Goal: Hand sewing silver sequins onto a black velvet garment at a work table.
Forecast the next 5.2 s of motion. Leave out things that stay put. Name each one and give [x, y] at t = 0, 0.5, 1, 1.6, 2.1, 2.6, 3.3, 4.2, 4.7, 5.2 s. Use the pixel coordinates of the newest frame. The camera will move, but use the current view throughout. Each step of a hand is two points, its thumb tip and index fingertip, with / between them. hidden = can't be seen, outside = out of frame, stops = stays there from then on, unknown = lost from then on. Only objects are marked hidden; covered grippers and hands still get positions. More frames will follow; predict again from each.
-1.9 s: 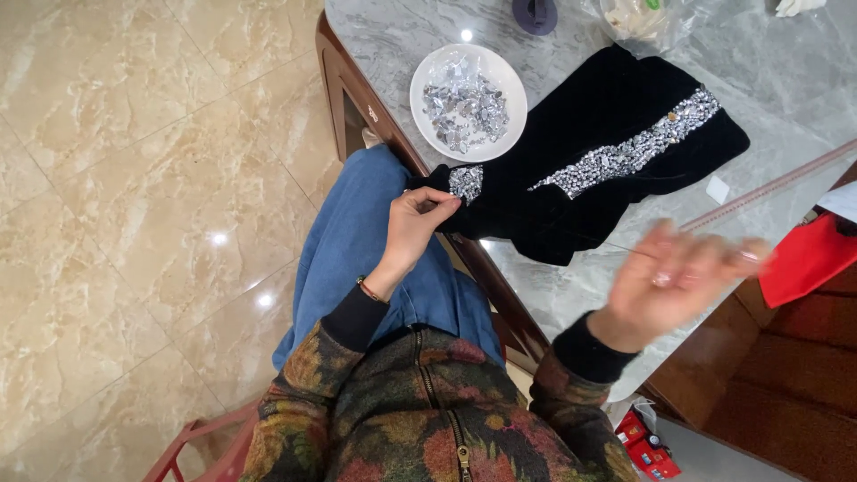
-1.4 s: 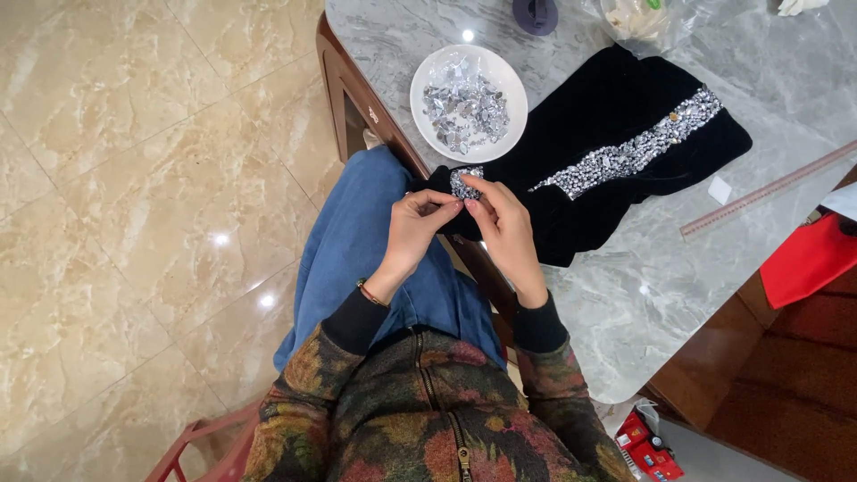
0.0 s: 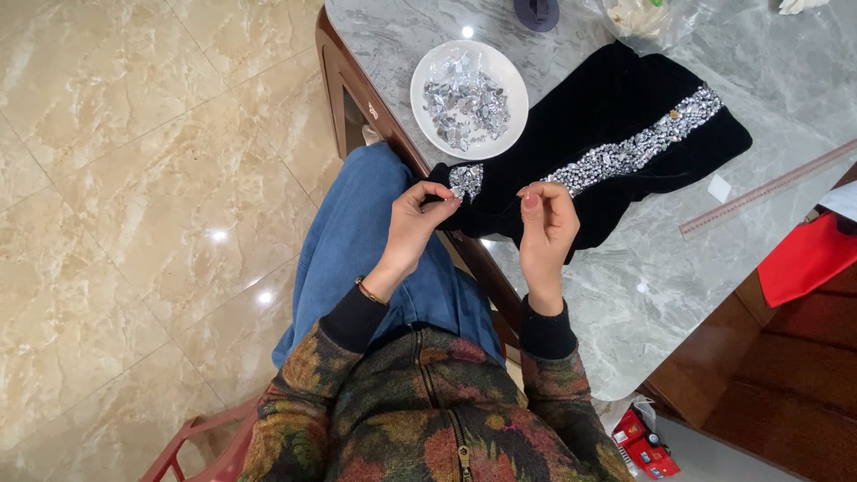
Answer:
sewing needle with thread: [518, 195] [534, 190] hidden hidden hidden hidden hidden [478, 210] stops
left hand: [455, 201]/[451, 196] [450, 195]/[446, 192] [451, 197]/[422, 193] [456, 190]/[466, 202] [471, 191]/[476, 208] [473, 193]/[474, 207] [474, 195]/[473, 207] [467, 196]/[460, 214] [474, 202]/[469, 219] [477, 201]/[477, 219]
right hand: [532, 188]/[521, 197] [547, 185]/[540, 189] [466, 214]/[475, 198] [491, 202]/[491, 195] [486, 199]/[484, 190] [468, 211]/[475, 205] [468, 213]/[473, 212] [485, 220]/[483, 210] [477, 221]/[490, 210] [480, 220]/[492, 211]

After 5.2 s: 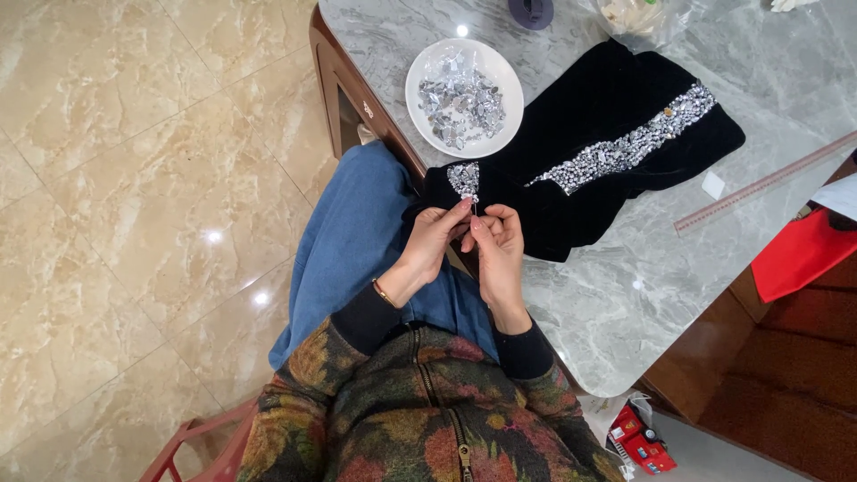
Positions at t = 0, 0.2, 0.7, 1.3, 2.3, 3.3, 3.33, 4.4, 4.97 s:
sewing needle with thread: [475, 210] [475, 210] [477, 210] [473, 218] [500, 208] [469, 208] [469, 208] [477, 203] [476, 200]
left hand: [472, 200]/[473, 218] [473, 202]/[474, 221] [473, 207]/[474, 227] [474, 209]/[471, 227] [473, 200]/[472, 210] [466, 200]/[456, 217] stops
right hand: [476, 220]/[488, 211] [477, 219]/[490, 211] [475, 220]/[494, 212] [470, 216]/[476, 218] [529, 208]/[521, 221] [474, 212]/[473, 211] [474, 212]/[473, 211] [488, 198]/[495, 201] [482, 194]/[487, 199]

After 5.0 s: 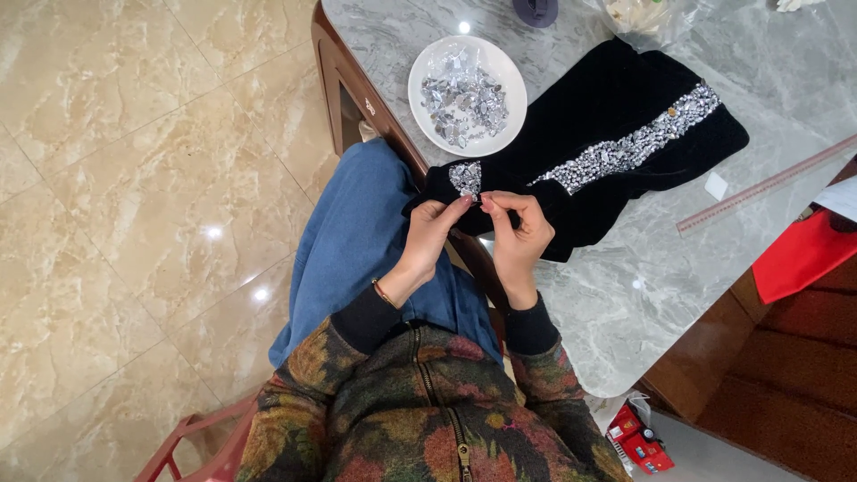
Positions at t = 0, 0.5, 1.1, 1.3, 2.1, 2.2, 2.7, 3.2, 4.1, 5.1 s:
sewing needle with thread: [479, 199] [479, 197] [479, 197] [479, 197] [477, 197] [477, 197] [477, 196] [473, 195] hidden [462, 236]
right hand: [485, 194]/[490, 199] [485, 193]/[490, 197] [485, 195]/[489, 198] [485, 194]/[489, 198] [484, 192]/[489, 197] [483, 193]/[489, 197] [482, 193]/[488, 197] [475, 191]/[482, 194] [461, 225]/[453, 216] [469, 242]/[470, 242]

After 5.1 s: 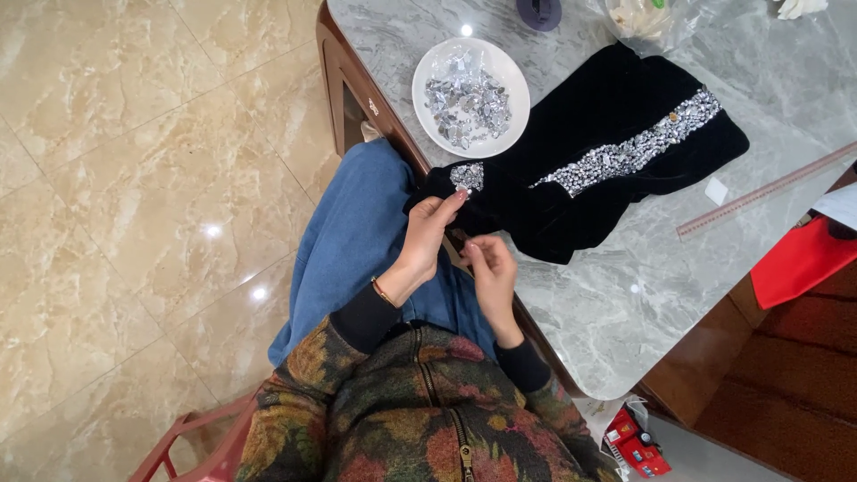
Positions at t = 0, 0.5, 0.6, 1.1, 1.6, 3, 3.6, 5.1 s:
right hand: [471, 243]/[472, 244] [634, 232]/[622, 230] [669, 235]/[660, 234] [500, 215]/[507, 211] [465, 214]/[471, 209] [475, 199]/[471, 190] [475, 194]/[479, 197] [469, 216]/[466, 195]

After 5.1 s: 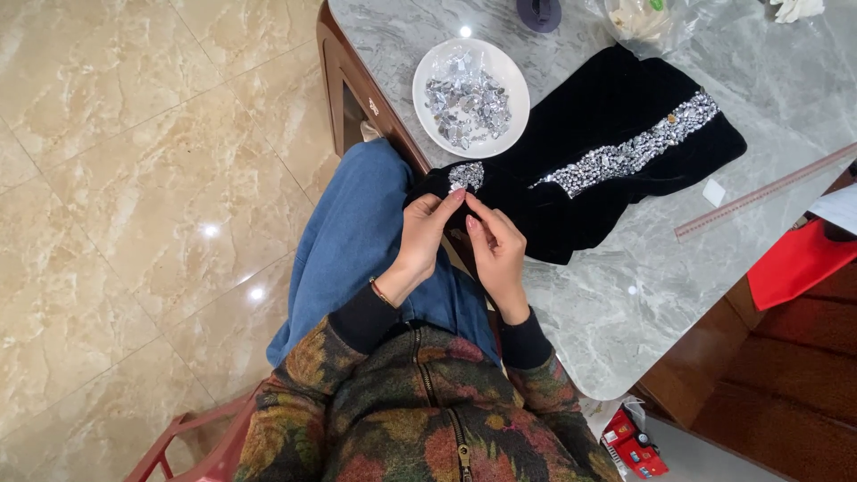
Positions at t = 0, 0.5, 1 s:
right hand: [469, 217]/[467, 195] [488, 214]/[481, 209] [476, 213]/[472, 207]

